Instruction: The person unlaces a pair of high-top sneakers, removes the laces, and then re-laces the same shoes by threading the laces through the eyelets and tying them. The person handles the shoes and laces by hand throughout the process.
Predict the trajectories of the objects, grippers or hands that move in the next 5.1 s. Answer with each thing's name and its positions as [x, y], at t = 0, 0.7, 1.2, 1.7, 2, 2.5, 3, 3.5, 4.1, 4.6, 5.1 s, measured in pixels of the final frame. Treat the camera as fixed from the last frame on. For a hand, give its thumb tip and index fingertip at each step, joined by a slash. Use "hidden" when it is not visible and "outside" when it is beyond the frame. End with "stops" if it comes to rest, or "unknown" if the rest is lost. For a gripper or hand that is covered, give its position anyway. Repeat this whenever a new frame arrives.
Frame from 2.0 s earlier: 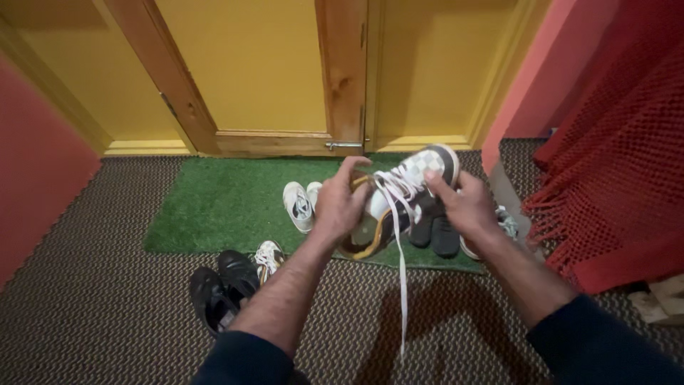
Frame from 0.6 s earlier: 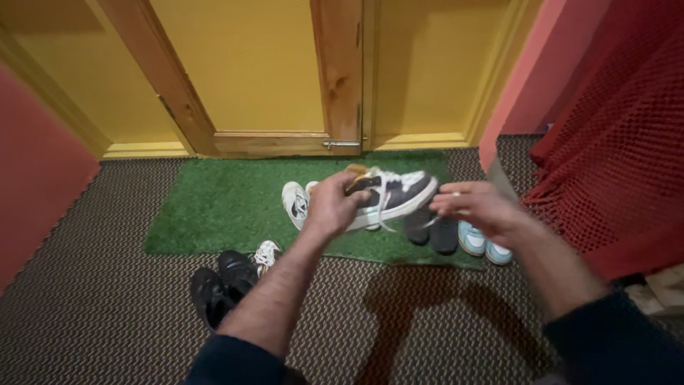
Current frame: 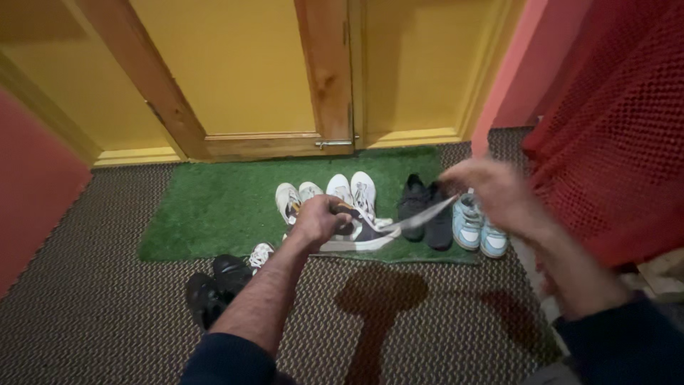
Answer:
checkered high-top sneaker with yellow collar: [351, 227] [366, 216] [370, 220] [375, 225] [385, 230] [380, 225] [363, 215] [293, 205] [328, 216] [366, 236] [371, 231]
white shoelace: [415, 219] [388, 215] [387, 217] [395, 227] [395, 245] [401, 235] [385, 224] [363, 191] [403, 191] [383, 223] [381, 215]
left hand: [347, 219]/[349, 213] [366, 211]/[366, 200] [375, 216]/[372, 206] [375, 218]/[376, 210] [377, 223]/[376, 216] [377, 217]/[371, 210] [362, 205]/[354, 199] [299, 201]/[291, 193] [322, 209]/[320, 199] [363, 226]/[364, 219] [371, 221]/[370, 215]
right hand: [463, 170]/[450, 179] [385, 223]/[383, 233] [388, 221]/[388, 235] [388, 216]/[400, 228] [395, 207]/[394, 218] [398, 231]/[405, 210] [387, 220]/[392, 215] [439, 187]/[431, 194] [488, 143]/[470, 151] [399, 212]/[395, 206] [385, 222]/[391, 222]

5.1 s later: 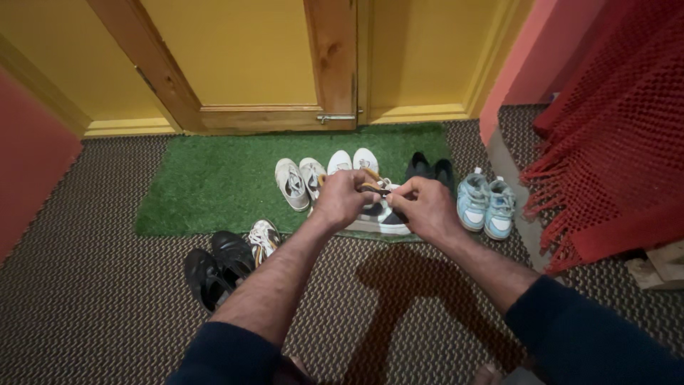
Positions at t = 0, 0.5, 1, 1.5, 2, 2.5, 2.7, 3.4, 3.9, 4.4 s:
checkered high-top sneaker with yellow collar: [376, 209] [376, 209] [387, 223] [393, 229] [388, 242] [388, 229] [388, 233] [386, 227] [393, 243] [387, 246]
white shoelace: [388, 192] [386, 192] [404, 221] [409, 202] [467, 184] [396, 216] [396, 223] [387, 216] [391, 228] [390, 232]
left hand: [376, 198]/[375, 192] [380, 200]/[380, 194] [378, 212]/[380, 204] [378, 217]/[379, 213] [371, 221]/[370, 224] [369, 214]/[370, 210] [371, 223]/[374, 218] [385, 202]/[377, 193] [391, 211]/[386, 216] [385, 198]/[387, 214]
right hand: [392, 199]/[398, 200] [388, 201]/[394, 196] [389, 201]/[398, 220] [441, 151]/[434, 153] [605, 124]/[609, 125] [398, 194]/[409, 190] [400, 202]/[408, 201] [396, 191]/[399, 199] [394, 193]/[399, 203] [388, 201]/[391, 211]

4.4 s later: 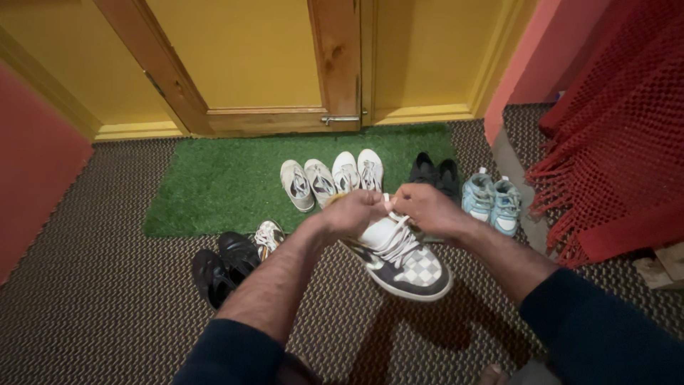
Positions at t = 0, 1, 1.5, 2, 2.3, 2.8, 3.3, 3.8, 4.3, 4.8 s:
checkered high-top sneaker with yellow collar: [395, 249] [375, 174] [383, 201] [411, 202] [410, 195] [367, 163] [376, 168] [381, 208] [364, 198] [366, 249]
white shoelace: [398, 235] [399, 224] [380, 197] [400, 216] [401, 194] [406, 148] [378, 170] [392, 213] [372, 192] [385, 246]
left hand: [392, 202]/[395, 218] [344, 159]/[357, 164] [368, 179]/[375, 173] [393, 185]/[402, 177] [382, 177]/[389, 162] [341, 161]/[350, 148] [354, 156]/[361, 147] [372, 186]/[385, 180] [350, 199]/[357, 191] [371, 248]/[362, 234]
right hand: [396, 205]/[399, 215] [464, 278]/[428, 274] [361, 151]/[364, 150] [388, 180]/[371, 175] [382, 156]/[389, 161] [527, 67]/[517, 126] [379, 185]/[385, 184] [374, 189]/[396, 195] [371, 219]/[374, 216] [375, 234]/[378, 242]

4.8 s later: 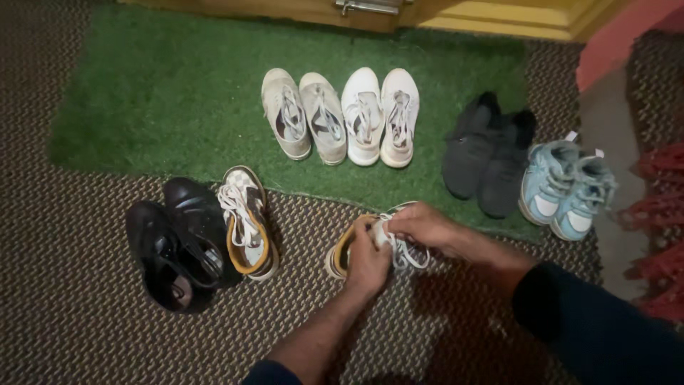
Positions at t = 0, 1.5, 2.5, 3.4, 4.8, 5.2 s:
checkered high-top sneaker with yellow collar: [376, 244] [372, 241] [371, 244] [369, 255] [378, 260] [378, 261]
white shoelace: [401, 244] [379, 232] [378, 233] [381, 240] [419, 208] [394, 258]
left hand: [382, 243]/[372, 223] [376, 257]/[372, 250] [375, 270]/[374, 262] [372, 282]/[383, 272] [364, 254]/[369, 246] [373, 244]/[370, 230]
right hand: [389, 226]/[392, 238] [396, 249]/[397, 251] [384, 255]/[385, 261] [374, 214]/[374, 220] [456, 117]/[443, 111] [413, 212]/[408, 205]

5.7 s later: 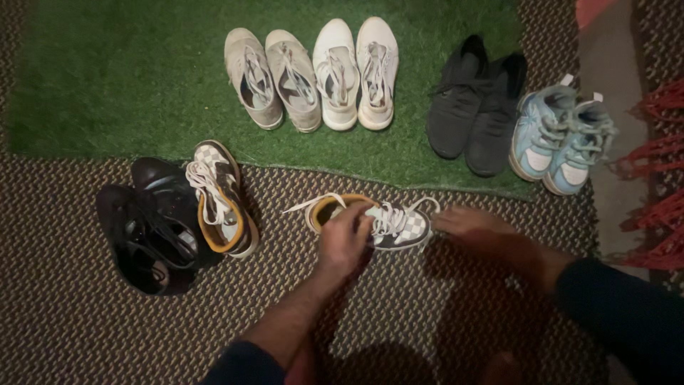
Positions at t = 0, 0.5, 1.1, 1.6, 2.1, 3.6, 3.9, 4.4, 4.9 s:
checkered high-top sneaker with yellow collar: [371, 224] [376, 223] [373, 224] [370, 223] [369, 224] [359, 204] [358, 208] [360, 204] [349, 213]
white shoelace: [391, 219] [393, 223] [390, 221] [384, 219] [384, 222] [325, 184] [367, 171] [391, 142] [372, 191]
left hand: [371, 220]/[368, 206] [370, 222]/[370, 197] [371, 202]/[373, 220] [366, 204]/[373, 220] [374, 218]/[374, 209] [300, 136]/[296, 139] [353, 143]/[350, 148] [353, 226]/[356, 215] [334, 223]/[334, 216]
right hand: [451, 236]/[433, 226] [447, 226]/[438, 236] [397, 200]/[394, 194] [385, 201]/[388, 197] [382, 205]/[380, 199] [389, 187]/[390, 163] [364, 155]/[352, 137] [438, 57]/[435, 54] [389, 123]/[379, 116]

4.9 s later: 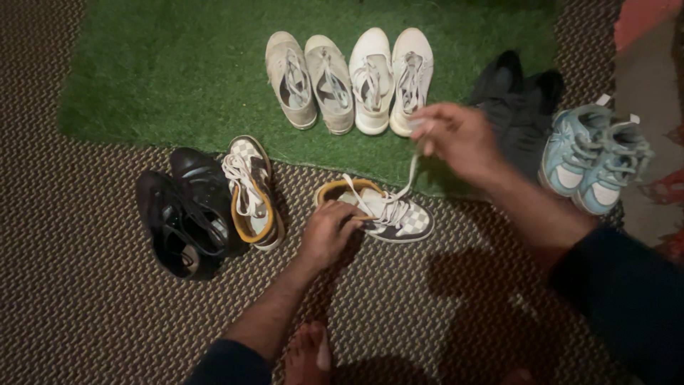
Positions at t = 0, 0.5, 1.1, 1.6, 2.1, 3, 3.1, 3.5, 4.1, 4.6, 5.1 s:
checkered high-top sneaker with yellow collar: [375, 213] [372, 214] [371, 211] [370, 212] [369, 215] [370, 212] [363, 211] [354, 215] [347, 217] [350, 217] [353, 214]
white shoelace: [401, 192] [383, 211] [383, 204] [386, 206] [373, 213] [373, 198] [365, 192] [350, 184] [346, 211] [351, 205] [367, 183]
left hand: [359, 222]/[359, 216] [358, 212]/[362, 207] [356, 214]/[358, 208] [361, 228]/[361, 214] [368, 235]/[359, 216] [355, 209]/[354, 193] [346, 208]/[347, 188] [333, 216]/[333, 196] [317, 192]/[321, 201] [326, 192]/[329, 196] [335, 193]/[335, 193]
right hand: [423, 127]/[413, 120] [385, 197]/[386, 202] [375, 222]/[378, 228] [370, 229]/[374, 232] [379, 205]/[388, 219] [368, 161]/[369, 169] [366, 153]/[371, 161] [381, 101]/[379, 105] [333, 169]/[309, 148] [349, 188]/[352, 170] [401, 144]/[405, 143]

